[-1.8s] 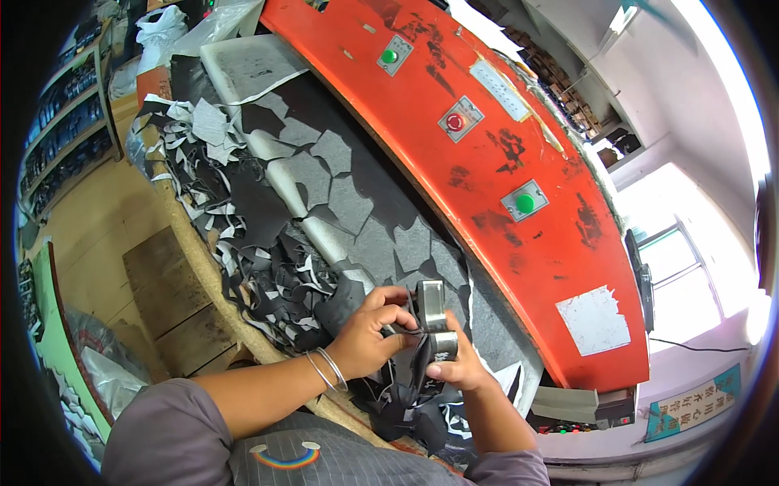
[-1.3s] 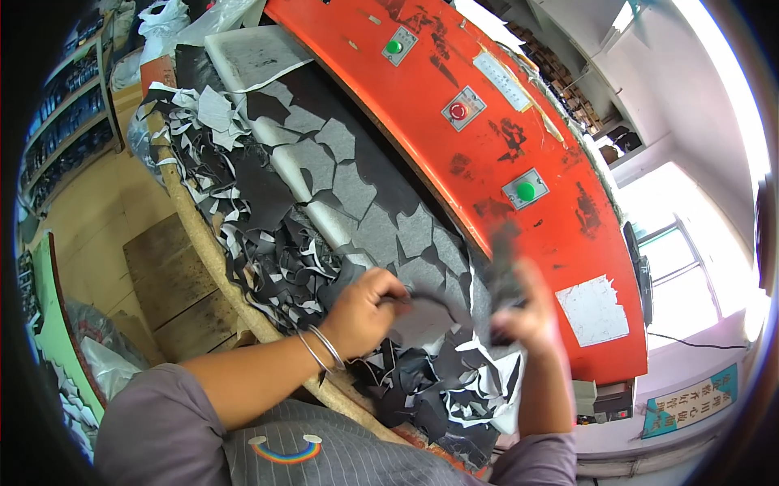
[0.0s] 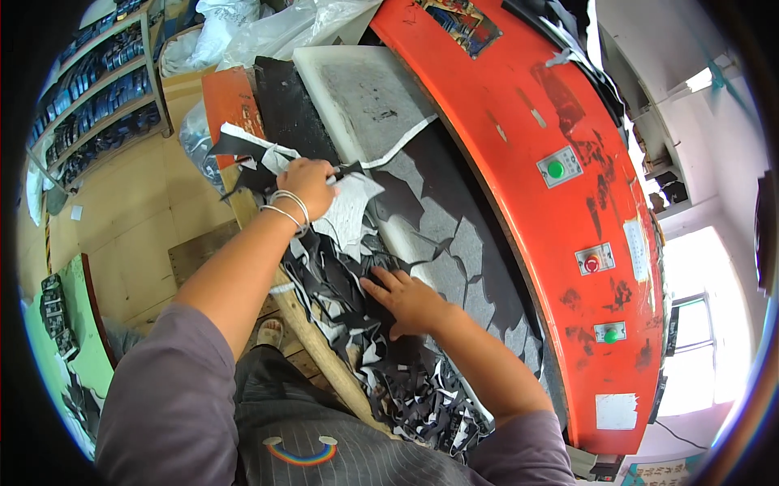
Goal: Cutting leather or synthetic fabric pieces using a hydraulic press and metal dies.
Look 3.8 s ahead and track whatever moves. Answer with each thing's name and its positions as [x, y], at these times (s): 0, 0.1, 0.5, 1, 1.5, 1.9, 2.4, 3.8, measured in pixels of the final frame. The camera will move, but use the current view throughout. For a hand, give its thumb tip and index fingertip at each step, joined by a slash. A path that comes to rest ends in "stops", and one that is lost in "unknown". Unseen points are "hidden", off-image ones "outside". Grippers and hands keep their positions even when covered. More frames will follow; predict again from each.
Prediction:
black leather sheet with white edges: [456, 207] [456, 207] [456, 207] [456, 207] [456, 207] [456, 207] [456, 207] [487, 267]
stack of black cut leather pieces: [380, 277] [376, 279] [407, 285] [396, 200] [465, 205] [335, 216] [343, 226] hidden
tangle of black and white leather offcuts: [326, 194] [324, 190] [322, 206] [321, 211] [304, 195] stops
small black leather scrap with pale backing: hidden hidden hidden hidden [368, 285] [384, 382] [348, 393] hidden
left hand: [334, 193]/[329, 177] [332, 181]/[330, 167] [337, 207]/[330, 200] [355, 241]/[356, 230] [369, 328]/[377, 320] [352, 379]/[368, 376] [340, 394]/[344, 387] [258, 217]/[258, 209]
right hand: [397, 335]/[364, 278] [394, 335]/[367, 274] [421, 284]/[415, 264] [397, 203]/[421, 187] [461, 226]/[487, 201] [345, 227]/[360, 217] [348, 245]/[367, 225] [511, 368]/[527, 367]

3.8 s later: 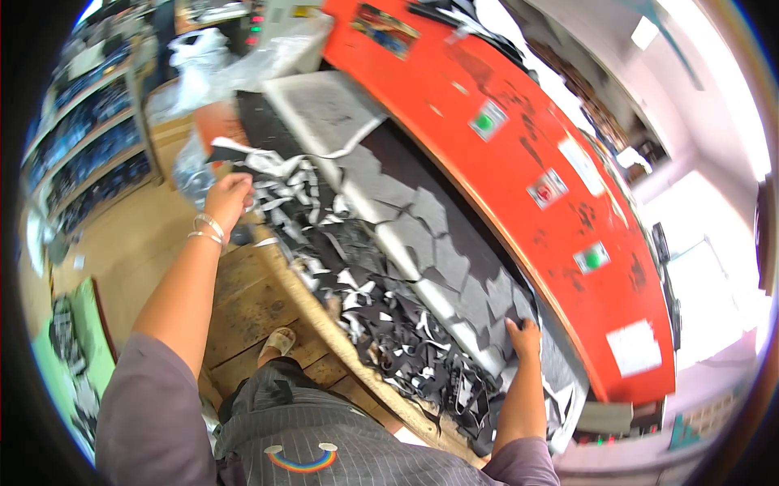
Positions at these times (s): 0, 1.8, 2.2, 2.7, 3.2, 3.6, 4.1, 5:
steel cutting die with wide braces: [660, 243] [656, 244] [660, 241] [576, 267] [486, 276] [488, 278] [486, 287] [490, 286]
left hand: [247, 181]/[248, 180] [402, 294]/[410, 266] [371, 325]/[377, 299] [459, 284]/[467, 271] [446, 297]/[459, 287] [462, 262]/[470, 246] [461, 280]/[467, 269] [465, 278]/[464, 271]
right hand: [507, 321]/[526, 320] [654, 259]/[661, 254] [658, 244]/[663, 242] [569, 291]/[574, 285] [485, 298]/[492, 292] [496, 309]/[508, 295] [498, 309]/[510, 301] [502, 314]/[523, 301]

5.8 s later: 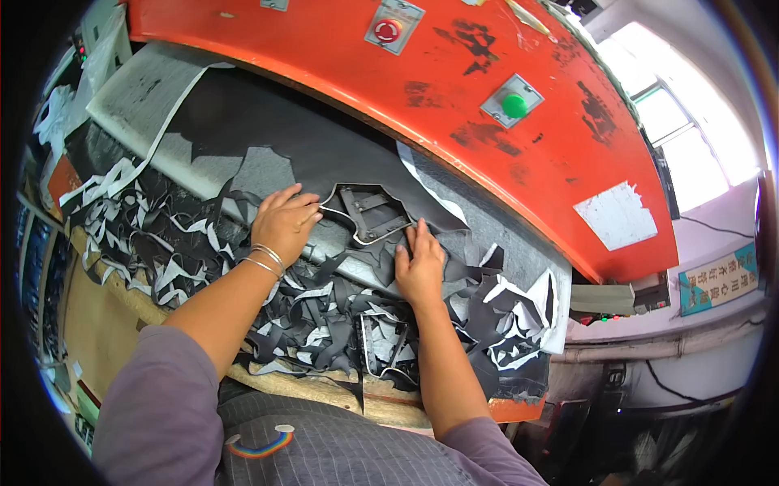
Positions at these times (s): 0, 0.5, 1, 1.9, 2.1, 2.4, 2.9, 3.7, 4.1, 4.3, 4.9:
steel cutting die with wide braces: [366, 211] [358, 204] [356, 204] [368, 215] [370, 215] [374, 203] [374, 203] [374, 203] [399, 222] [444, 278] [332, 330]
left hand: [316, 216]/[315, 210] [320, 210]/[318, 204] [309, 212]/[313, 182] [302, 215]/[312, 186] [299, 214]/[308, 182] [257, 83]/[261, 84] [230, 211]/[218, 223] [277, 286]/[275, 287] [300, 222]/[313, 201] [308, 228]/[317, 202] [311, 340]/[318, 296]
right hand: [401, 248]/[425, 219] [403, 246]/[425, 215] [410, 243]/[444, 211] [403, 247]/[430, 214] [402, 246]/[427, 213] [470, 173]/[492, 163] [302, 304]/[323, 283] [324, 285]/[339, 254] [376, 237]/[413, 199] [428, 287]/[455, 261] [313, 353]/[316, 321]

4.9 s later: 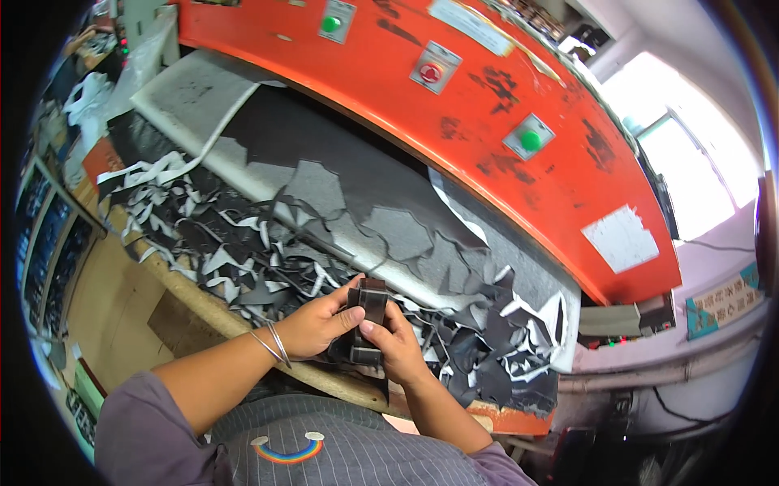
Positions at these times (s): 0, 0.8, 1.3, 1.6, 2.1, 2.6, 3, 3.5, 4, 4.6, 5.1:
steel cutting die with wide braces: [368, 321] [274, 293] [279, 286] [279, 286] [279, 286] [279, 286] [279, 286] hidden hidden hidden hidden
steel cutting die with thin crossbar: [415, 335] [415, 335] [415, 335] [415, 335] [415, 335] [413, 341] [399, 308] [247, 128] [295, 148] [274, 128] [230, 113]
black leather sheet with white edges: [347, 158] [347, 158] [332, 147] [336, 163] [349, 166] stops
left hand: [362, 311]/[365, 281] [144, 133]/[139, 130] [233, 122]/[219, 119] [232, 131]/[219, 127] [301, 127]/[279, 143] unknown
right hand: [360, 327]/[361, 303] [279, 248]/[298, 243] [449, 227]/[470, 234] [458, 254]/[468, 265] [461, 325]/[467, 327] [430, 341]/[436, 335] [415, 322]/[419, 326] [255, 124]/[263, 130] [304, 151]/[309, 155] [258, 156]/[271, 146] [232, 153]/[258, 123]

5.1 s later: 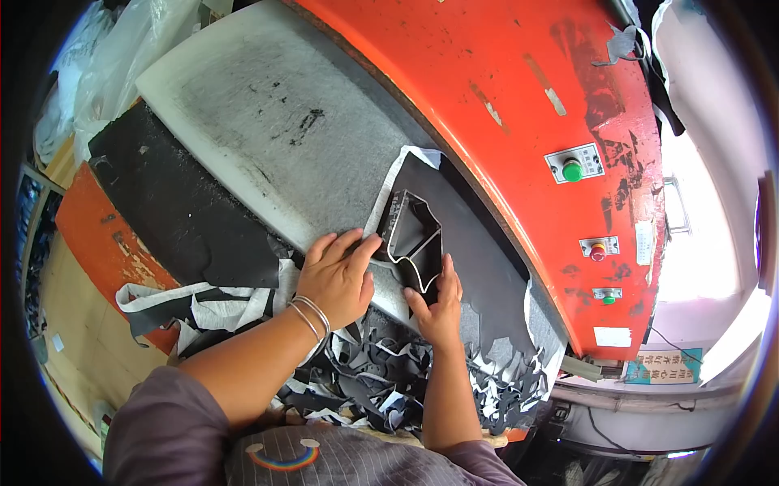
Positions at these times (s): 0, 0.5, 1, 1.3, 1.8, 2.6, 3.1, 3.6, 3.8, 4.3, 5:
steel cutting die with thin crossbar: [413, 239] [415, 240] [423, 251] [423, 255] [421, 246] [454, 302] hidden hidden hidden [446, 245] [445, 373]
left hand: [367, 276]/[375, 240] [366, 275]/[376, 239] [377, 238]/[394, 199] [374, 225]/[393, 185] [373, 216]/[387, 180] [442, 274]/[445, 250] [604, 293]/[571, 294] [386, 432]/[366, 423] [374, 427]/[354, 418] [409, 299]/[404, 282] [443, 339]/[457, 267]
right hand: [407, 294]/[446, 258] [411, 293]/[448, 260] [416, 298]/[456, 262] [416, 302]/[453, 265] [413, 291]/[451, 257] [559, 364]/[572, 352] [636, 355]/[633, 354] [386, 449]/[406, 428] [382, 445]/[395, 427] [435, 270]/[473, 240] [450, 371]/[446, 348]

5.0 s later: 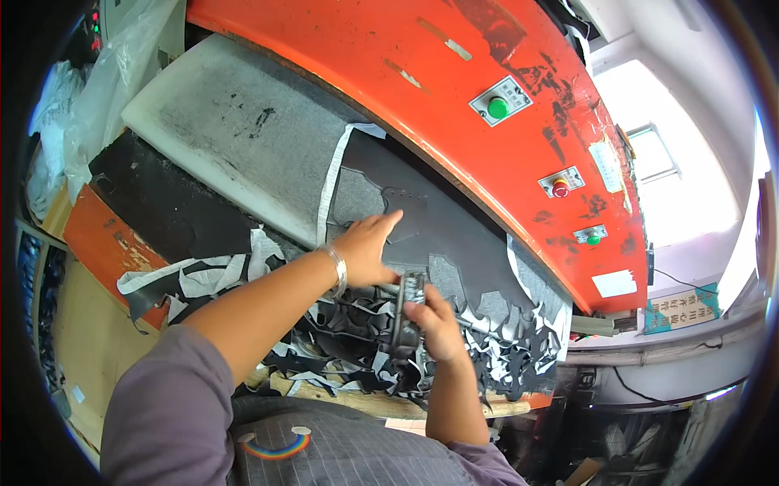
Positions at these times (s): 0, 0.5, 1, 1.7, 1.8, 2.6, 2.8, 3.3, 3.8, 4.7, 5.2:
steel cutting die with thin crossbar: [407, 313] [437, 221] [415, 220] [412, 225] [412, 226] [417, 240] [421, 223] [417, 231] stops
black cut leather piece with punched holes: hidden [374, 208] [352, 188] [297, 241] stops
left hand: [397, 279]/[394, 208] [385, 215]/[371, 203] [346, 192]/[336, 204] [376, 259]/[378, 246] [376, 258]/[379, 245] [357, 222]/[361, 202] [360, 226]/[364, 208] [367, 241]/[374, 227] [371, 280]/[377, 256] [368, 264]/[375, 240] [369, 268]/[375, 247]
right hand: [406, 306]/[404, 289] [431, 260]/[424, 255] [425, 261]/[416, 255] [420, 266]/[428, 248] [421, 265]/[428, 250] [408, 221]/[398, 217] [437, 216]/[440, 214] [429, 242]/[429, 250] [412, 267]/[444, 223] [427, 260]/[453, 225] [426, 256]/[430, 228]

